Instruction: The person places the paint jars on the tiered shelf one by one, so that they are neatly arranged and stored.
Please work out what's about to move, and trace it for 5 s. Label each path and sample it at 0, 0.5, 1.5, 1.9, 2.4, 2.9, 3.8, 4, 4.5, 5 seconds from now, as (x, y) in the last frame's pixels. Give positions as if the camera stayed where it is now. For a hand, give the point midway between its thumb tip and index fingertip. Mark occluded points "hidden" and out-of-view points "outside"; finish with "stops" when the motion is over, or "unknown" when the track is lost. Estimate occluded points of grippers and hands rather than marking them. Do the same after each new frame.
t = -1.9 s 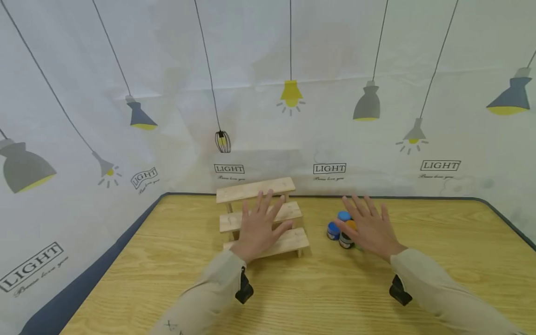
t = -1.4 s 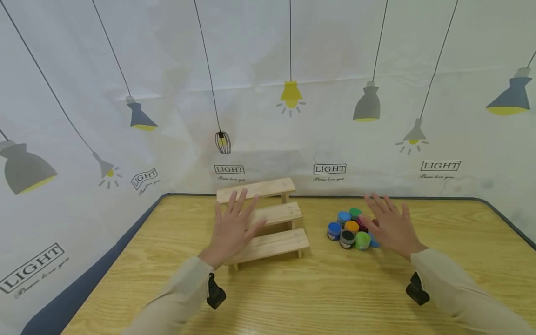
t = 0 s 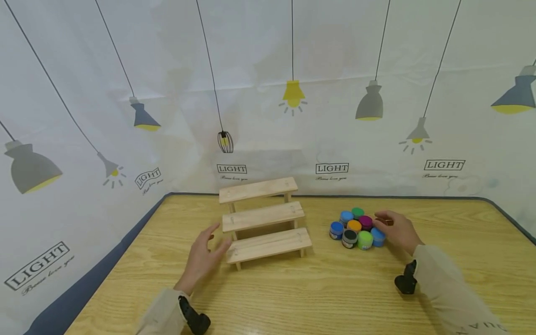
red-brown paint jar: hidden hidden hidden hidden hidden (381, 224) (388, 226) (388, 227) (393, 222) (369, 208)
left hand: (228, 228) (232, 234) (237, 239) stops
right hand: (370, 214) (369, 216) (368, 216) (368, 217) (369, 216) (370, 217) (378, 221) (379, 222) (383, 215) (360, 204)

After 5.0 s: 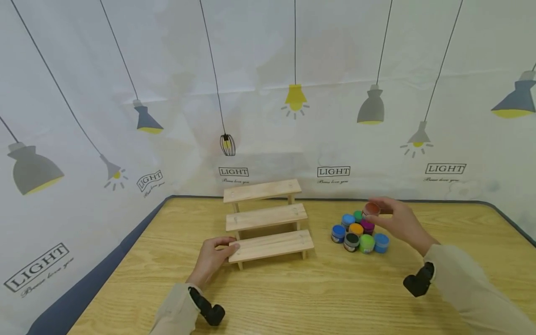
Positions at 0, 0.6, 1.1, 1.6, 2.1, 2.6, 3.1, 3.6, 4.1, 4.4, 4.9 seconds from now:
red-brown paint jar: (371, 210) (314, 201) (272, 195) (251, 193) (245, 188) (241, 190) stops
right hand: (362, 206) (307, 200) (267, 193) (248, 191) (243, 187) (240, 188) (241, 188) (240, 187) (249, 184) (259, 184) (294, 202)

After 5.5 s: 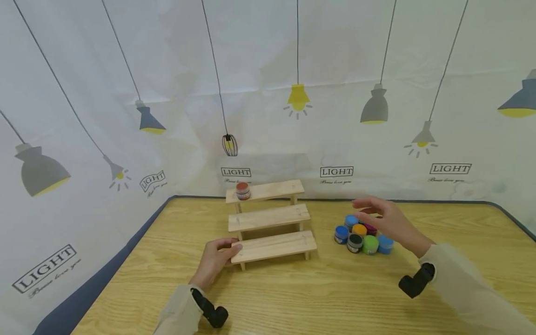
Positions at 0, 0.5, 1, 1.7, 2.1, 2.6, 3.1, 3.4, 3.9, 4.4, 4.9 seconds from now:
light blue paint jar: (385, 244) (385, 244) (385, 243) (385, 242) (386, 242) (389, 239) (380, 230) (362, 225) (326, 215) (294, 200) (276, 190)
right hand: (350, 208) (375, 222) (376, 233) (374, 238) (376, 238) (380, 233) (371, 223) (354, 219) (320, 212) (289, 199) (273, 189)

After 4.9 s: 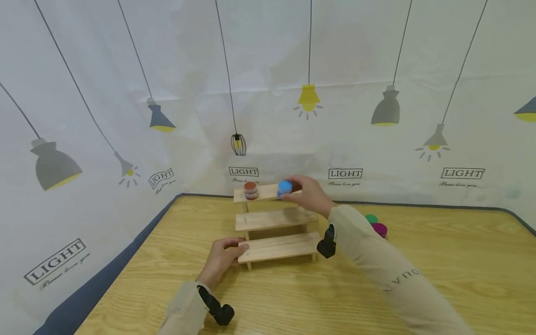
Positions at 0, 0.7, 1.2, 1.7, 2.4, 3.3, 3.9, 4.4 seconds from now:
light blue paint jar: (285, 190) (274, 188) stops
right hand: (281, 189) (273, 186) (272, 185) (271, 187) (275, 186) (308, 201) (354, 214) (375, 227)

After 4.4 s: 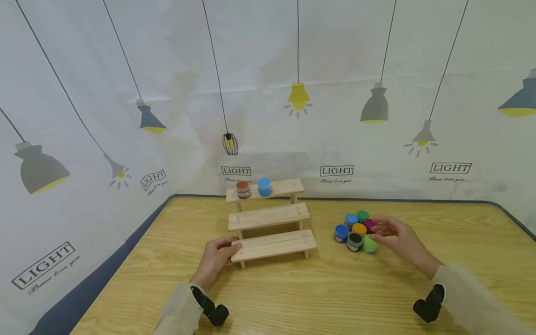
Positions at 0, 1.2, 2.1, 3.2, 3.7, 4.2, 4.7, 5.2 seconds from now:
lime green paint jar: (369, 244) (370, 243) (371, 247) (370, 240) (348, 228) (317, 209) (297, 192) (290, 182)
right hand: (366, 223) (363, 240) (363, 243) (363, 235) (343, 223) (313, 209) (295, 191) (288, 182)

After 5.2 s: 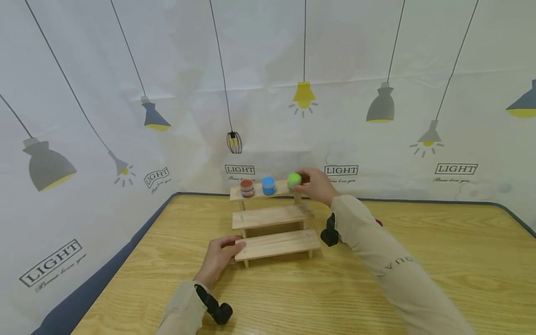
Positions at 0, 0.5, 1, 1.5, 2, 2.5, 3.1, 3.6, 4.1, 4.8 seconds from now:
right hand: (292, 182) (290, 181) (291, 181) (292, 181) (307, 177) (325, 181) (368, 193) (370, 211) (368, 219) (369, 220)

